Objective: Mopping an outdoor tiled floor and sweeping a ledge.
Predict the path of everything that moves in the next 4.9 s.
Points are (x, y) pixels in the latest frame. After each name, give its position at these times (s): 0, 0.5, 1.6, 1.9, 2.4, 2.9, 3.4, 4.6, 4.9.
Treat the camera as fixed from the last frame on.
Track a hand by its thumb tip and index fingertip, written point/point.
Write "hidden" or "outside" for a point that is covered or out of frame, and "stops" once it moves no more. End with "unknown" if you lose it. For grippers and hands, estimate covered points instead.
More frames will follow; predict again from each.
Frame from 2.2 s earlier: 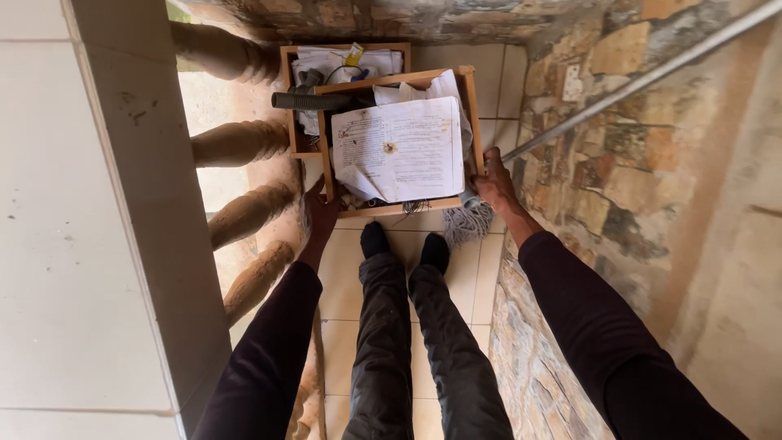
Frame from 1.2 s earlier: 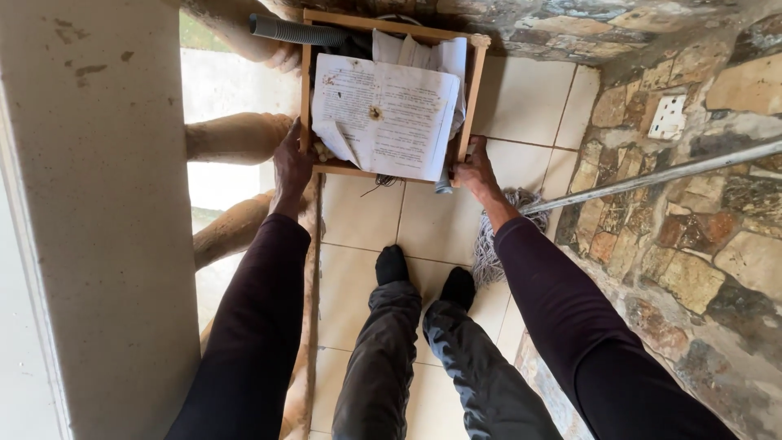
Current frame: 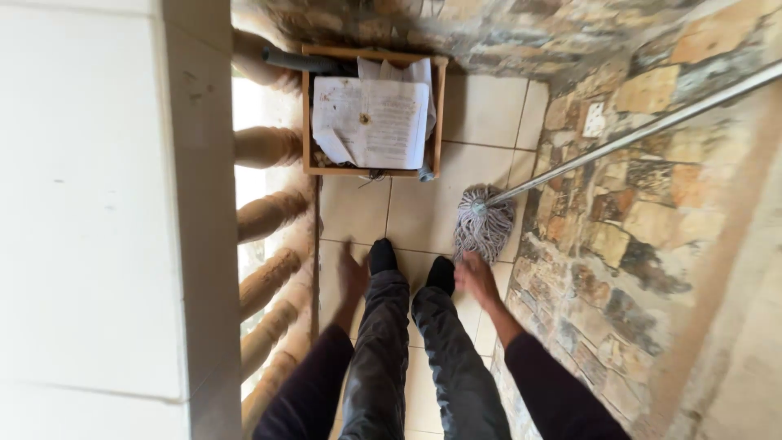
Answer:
long-handled string mop: (635, 134) (635, 134) outside outside outside outside outside outside outside
left hand: (366, 252)/(347, 238) (460, 290)/(451, 267) outside outside outside outside outside outside outside
right hand: (461, 262)/(461, 253) (628, 177)/(705, 151) outside outside outside outside outside outside outside

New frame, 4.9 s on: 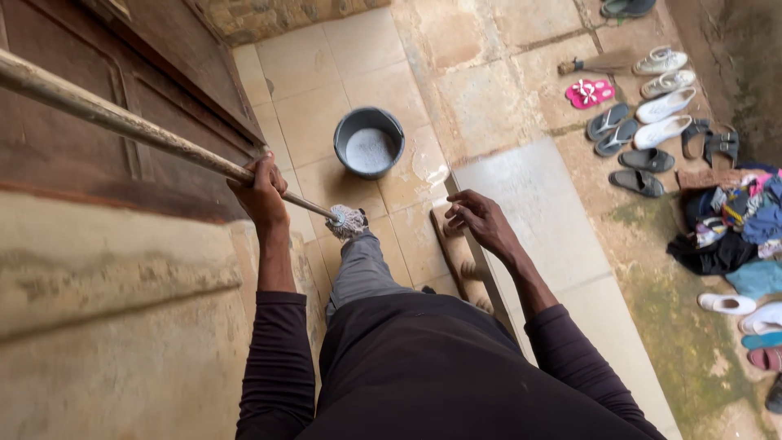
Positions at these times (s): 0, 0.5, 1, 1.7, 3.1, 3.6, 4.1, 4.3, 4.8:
long-handled string mop: (238, 174) outside outside outside hidden outside outside outside outside
straw hand broom: (602, 62) (602, 62) (602, 62) (602, 62) (647, 9) outside (582, 10) (508, 9) outside
left hand: (268, 154)/(265, 183) outside outside outside unknown
right hand: (456, 204)/(449, 200) (425, 54)/(419, 56) outside outside (619, 7)/(619, 11) outside outside outside outside

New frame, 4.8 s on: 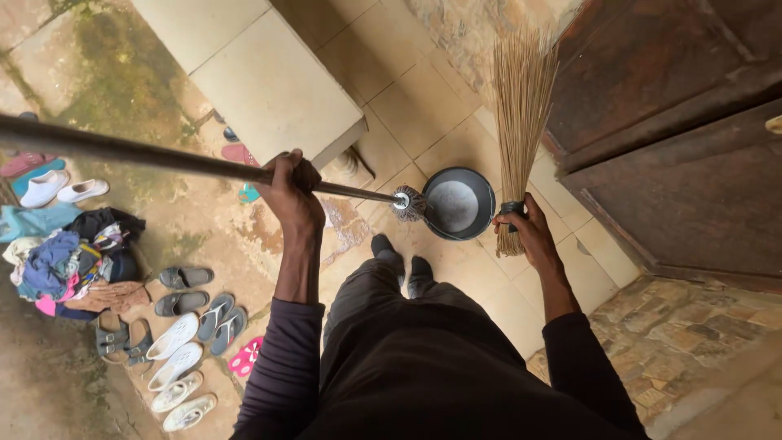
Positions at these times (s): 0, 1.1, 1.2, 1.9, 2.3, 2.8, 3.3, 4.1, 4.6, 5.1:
long-handled string mop: (263, 176) outside outside outside outside outside outside outside outside outside
straw hand broom: (518, 141) outside outside outside outside outside outside outside outside outside
left hand: (294, 151)/(291, 175) outside outside outside outside outside outside outside outside outside
right hand: (501, 215)/(504, 200) outside outside outside outside outside outside outside outside outside

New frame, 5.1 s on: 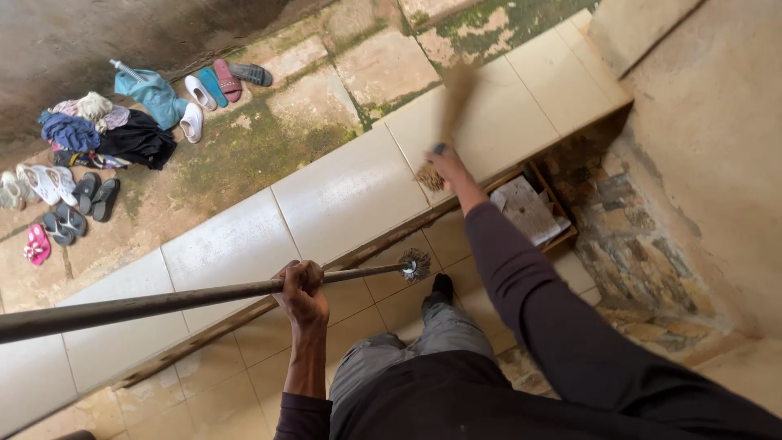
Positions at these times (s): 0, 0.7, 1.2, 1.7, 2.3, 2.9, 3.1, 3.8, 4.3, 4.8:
long-handled string mop: (271, 287) (289, 275) (299, 272) (298, 285) (263, 301) (186, 398) (170, 418) outside outside outside
straw hand broom: (451, 120) (467, 98) (491, 62) (513, 52) (422, 149) (433, 200) (432, 213) (441, 197) (353, 212) (134, 284)
left hand: (303, 265)/(298, 290) (318, 257)/(310, 284) (327, 253)/(319, 278) (327, 261)/(322, 288) (289, 278)/(286, 304) (209, 369)/(209, 398) (198, 383)/(196, 411) (149, 433)/outside outside outside
right hand: (429, 154)/(444, 144) (462, 147)/(481, 118) (490, 112)/(517, 84) (503, 103)/(523, 75) (405, 178)/(423, 166) (401, 238)/(431, 217) (391, 248)/(418, 219) (388, 216)/(414, 208) (329, 260)/(356, 234) (186, 324)/(178, 285)

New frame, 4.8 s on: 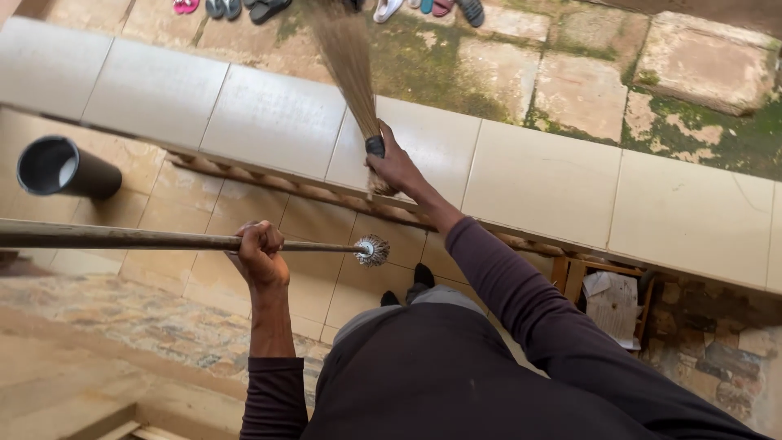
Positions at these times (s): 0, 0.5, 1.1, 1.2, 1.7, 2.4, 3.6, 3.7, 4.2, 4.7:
long-handled string mop: (232, 243) (208, 259) (212, 250) (222, 245) (220, 241) (126, 272) outside outside outside outside
straw hand broom: (359, 95) (542, 134) (536, 142) (569, 122) (607, 150) (392, 99) (262, 50) (204, 39) outside outside
left hand: (262, 224)/(251, 251) (231, 238)/(227, 264) (234, 225)/(232, 249) (241, 225)/(241, 247) (240, 220)/(236, 245) (147, 244)/(148, 270) outside outside outside outside
right hand: (367, 162)/(381, 125) (531, 181)/(546, 156) (533, 181)/(540, 175) (555, 178)/(574, 153) (594, 197)/(604, 200) (405, 138)/(414, 135) (274, 89)/(283, 68) (245, 92)/(249, 71) (173, 51)/(178, 40) (101, 50)/(110, 44)

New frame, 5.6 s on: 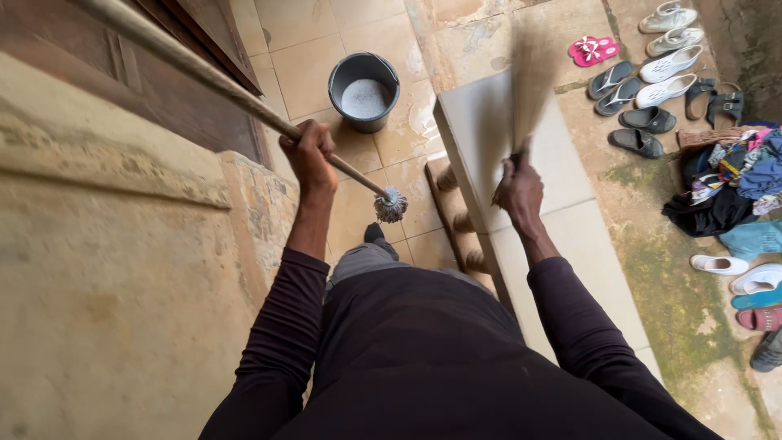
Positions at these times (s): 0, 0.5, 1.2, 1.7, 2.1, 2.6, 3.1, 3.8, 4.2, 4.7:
long-handled string mop: (288, 130) outside outside outside outside outside outside (423, 74) (332, 232) outside
straw hand broom: (527, 104) (606, 149) (533, 73) (495, 96) (523, 112) (560, 96) stops
left hand: (322, 123)/(313, 145) outside/(280, 15) outside outside outside outside outside (392, 67)/(383, 44) (297, 183)/(324, 212) (420, 367)/(450, 390)
right hand: (512, 161)/(537, 134) (550, 138)/(581, 134) outside/(551, 6) (517, 0)/(519, 15) (545, 27)/(556, 47) outside/(532, 8) outside (366, 86)/(381, 100) (334, 202)/(335, 210) outside/(469, 439)

